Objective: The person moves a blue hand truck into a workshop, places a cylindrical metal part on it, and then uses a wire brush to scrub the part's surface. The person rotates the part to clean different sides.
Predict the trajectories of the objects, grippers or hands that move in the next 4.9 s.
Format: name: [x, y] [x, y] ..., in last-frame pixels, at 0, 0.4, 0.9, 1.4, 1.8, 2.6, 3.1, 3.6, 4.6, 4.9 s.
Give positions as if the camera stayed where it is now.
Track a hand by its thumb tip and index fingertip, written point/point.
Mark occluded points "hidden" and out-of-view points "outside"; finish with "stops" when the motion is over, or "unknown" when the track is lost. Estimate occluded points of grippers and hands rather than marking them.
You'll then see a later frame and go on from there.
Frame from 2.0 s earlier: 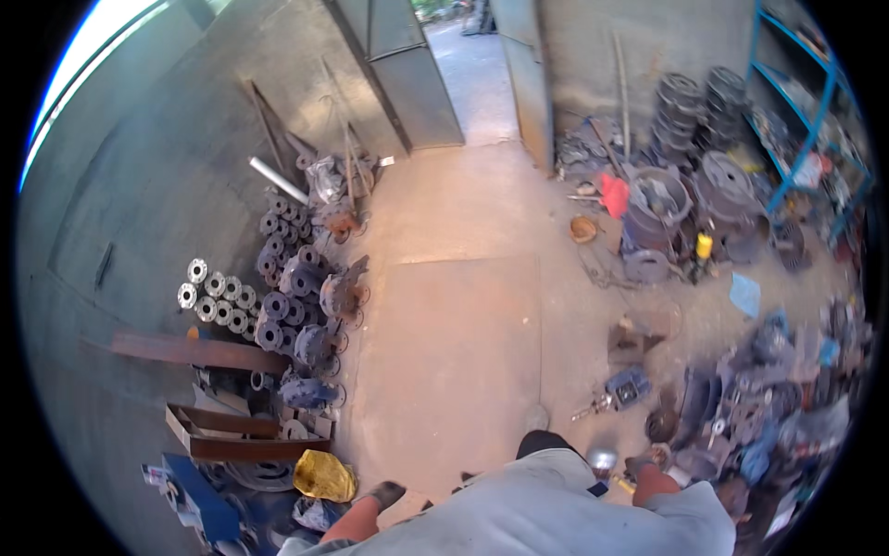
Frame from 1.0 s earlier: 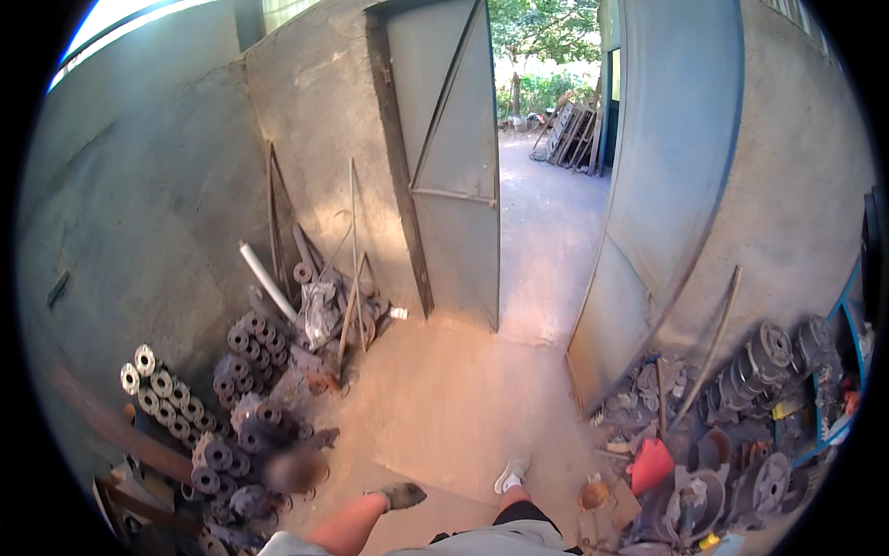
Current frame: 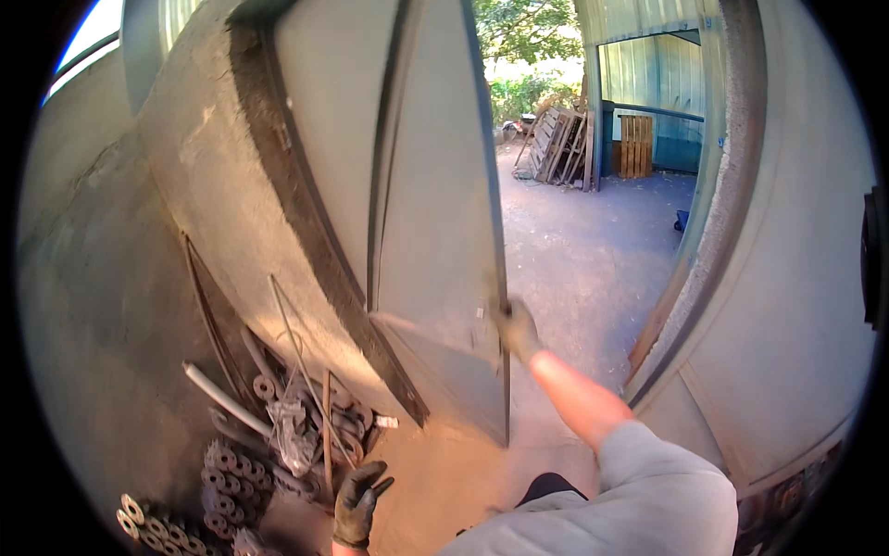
gray metal door leaf with diagonal brace: [420, 250] [245, 293] [278, 297] [278, 297] hidden hidden hidden hidden hidden hidden
left hand: [373, 490]/[374, 467] [241, 429]/[262, 420] [329, 314]/[334, 324] [409, 276]/[411, 287] [450, 278]/[447, 288] [567, 232]/[558, 235] [643, 205]/[638, 209] [684, 210]/[677, 212] [792, 236]/[786, 240] [803, 240]/[801, 251]
right hand: [486, 310]/[498, 309] [536, 389]/[539, 393] [528, 312]/[531, 319] [594, 359]/[603, 366] [581, 347]/[579, 360] [645, 306]/[647, 307] [626, 284]/[621, 286] [769, 273]/[766, 277] [823, 316]/[824, 318] [851, 318]/[851, 322]

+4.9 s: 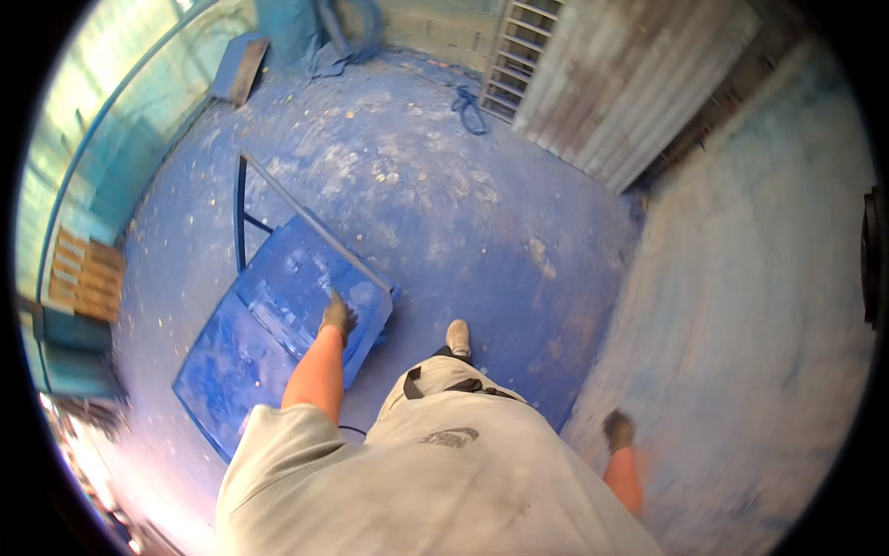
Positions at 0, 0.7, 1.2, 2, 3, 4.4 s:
blue platform hand truck: [278, 327] [238, 314] [231, 319] [208, 337] [181, 444] [163, 521]
left hand: [330, 286]/[347, 301] [329, 261]/[330, 279] [333, 262]/[338, 283] [302, 280]/[321, 279] [227, 457]/[245, 475] outside
right hand: [602, 419]/[604, 419] [554, 151]/[554, 159] [294, 97]/[291, 102] [249, 182]/[247, 183] [187, 336]/[184, 335] [167, 511]/[164, 501]

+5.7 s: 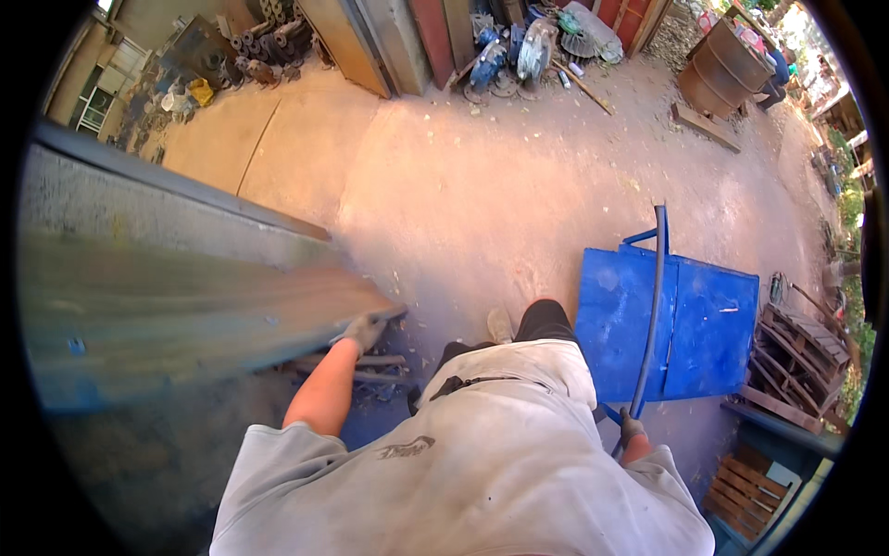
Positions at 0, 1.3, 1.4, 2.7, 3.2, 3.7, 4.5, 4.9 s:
blue platform hand truck: [667, 327] [584, 145] [578, 143] [360, 98] [307, 84] [277, 101] [231, 102] [220, 98]
left hand: [386, 324]/[383, 322] [342, 34]/[334, 39] [336, 30]/[326, 33] [300, 16]/[304, 17] [233, 62]/[233, 61] [229, 59]/[238, 53] [224, 72]/[228, 71] [222, 67]/[226, 66]
right hand: [623, 406]/[626, 419] [540, 159]/[558, 176] [528, 153]/[546, 171] [294, 134]/[296, 145] [258, 126]/[263, 135] [223, 136]/[224, 144] [195, 117]/[197, 118] [192, 108]/[194, 109]

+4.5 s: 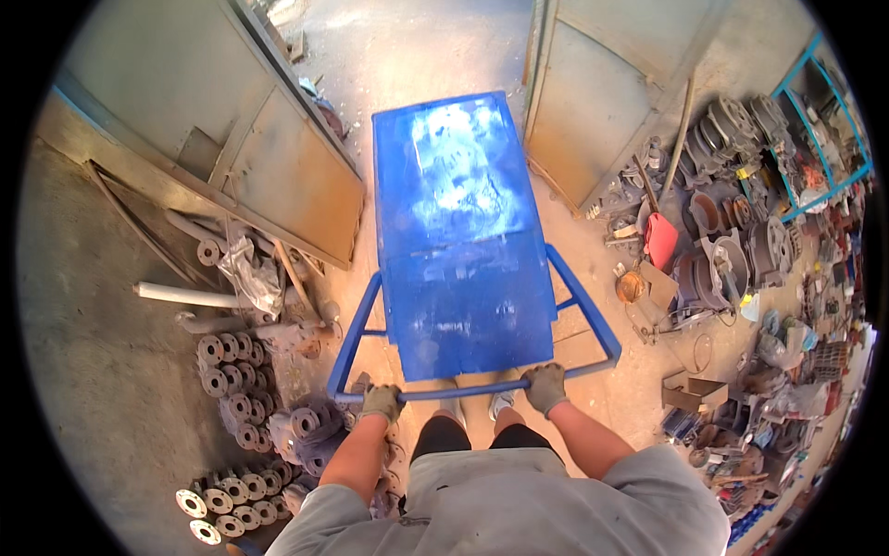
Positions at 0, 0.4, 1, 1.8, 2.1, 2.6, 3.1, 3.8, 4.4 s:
blue platform hand truck: [458, 236] [462, 303] [484, 396] [534, 482] [552, 488] [586, 523] [601, 552] outside outside
left hand: [403, 400]/[398, 394] [393, 450]/[389, 443] [384, 502]/[377, 493] [518, 544]/[509, 537] [531, 550]/[520, 547] outside outside outside outside
right hand: [526, 381]/[526, 379] [512, 447]/[511, 442] [506, 515]/[507, 504] outside outside outside outside outside [735, 534]/[734, 534]

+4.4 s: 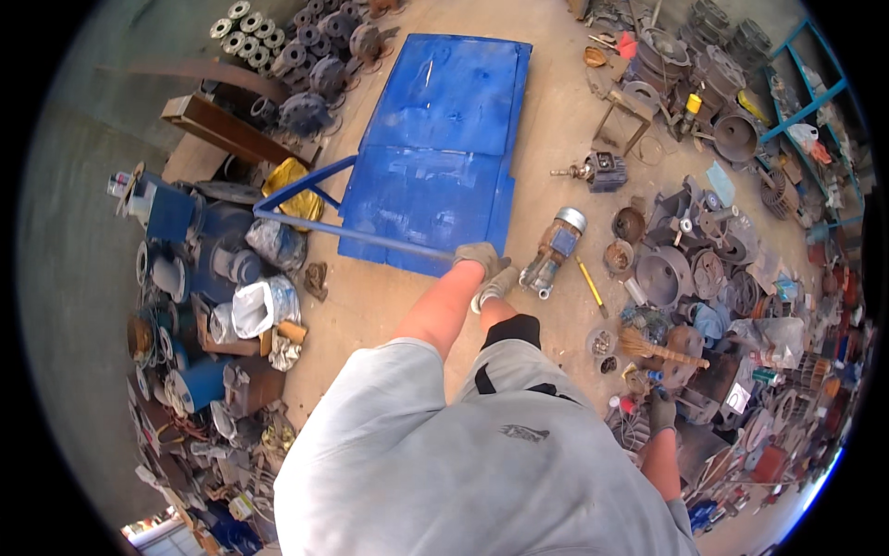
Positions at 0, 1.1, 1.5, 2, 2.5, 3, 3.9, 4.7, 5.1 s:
blue platform hand truck: [435, 153] [420, 205] [428, 191] [460, 136] [434, 183] [451, 169] [390, 187] [387, 117] [387, 117]
cylindrical motor pump with silver cap: [554, 250] [554, 250] [554, 250] [554, 250] [558, 253] [570, 246] [495, 164] [428, 138] [432, 156]
bent metal elbow pipe: hidden hidden hidden hidden hidden hidden [564, 98] [504, 105] [483, 109]
left hand: [509, 260]/[488, 260] [413, 405]/[400, 399] [420, 394]/[405, 393] [453, 186]/[449, 190] [415, 405]/[404, 419] [437, 353]/[434, 364] [436, 353]/[431, 362] [618, 258]/[626, 268] [648, 244]/[658, 257]
right hand: [650, 391]/[648, 392] [611, 371]/[606, 378] [608, 319]/[609, 326] [584, 243]/[584, 251] [535, 274]/[535, 281] [568, 254]/[560, 257] [507, 159]/[511, 161] [455, 108]/[457, 111] [520, 123]/[522, 125]

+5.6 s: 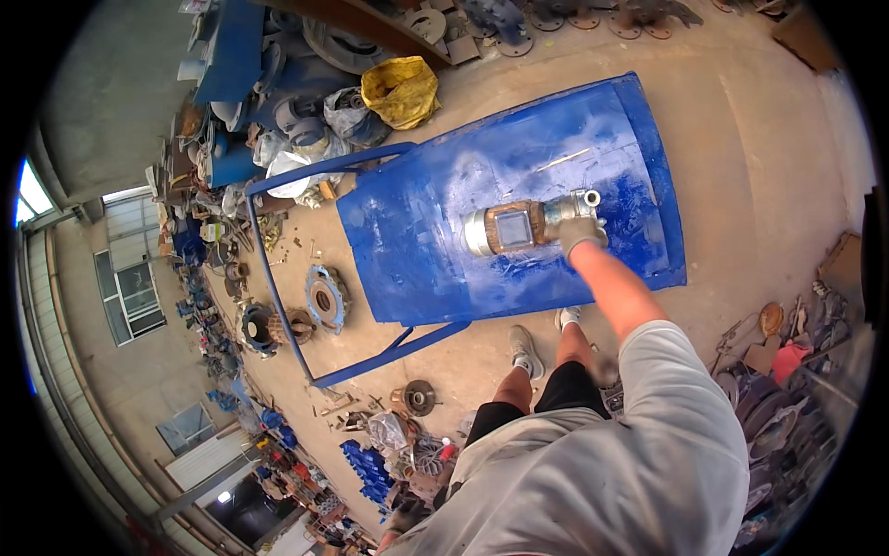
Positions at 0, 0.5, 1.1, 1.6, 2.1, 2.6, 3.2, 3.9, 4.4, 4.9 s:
cylindrical motor pump with silver cap: [528, 225] [514, 245] stops
bent metal elbow pipe: [609, 255] [600, 250] [611, 247] [656, 201] [600, 220] [595, 253] [615, 236] [574, 271] [473, 382] [463, 390]
left hand: [422, 498]/[425, 502] [451, 513]/[454, 510] [464, 515]/[465, 514] [458, 478]/[460, 476] [462, 520]/[463, 520] [476, 503]/[481, 506] [479, 519]/[484, 522] [484, 506]/[479, 508] [469, 417]/[465, 404] [469, 409]/[481, 405]
right hand: [564, 245]/[566, 232] [605, 235]/[584, 242] [587, 251]/[591, 253] [666, 222]/[655, 223] [588, 222]/[587, 215] [572, 245]/[588, 230] [606, 250]/[599, 242] [568, 295]/[560, 282] [444, 406]/[453, 403] [569, 268]/[514, 230]

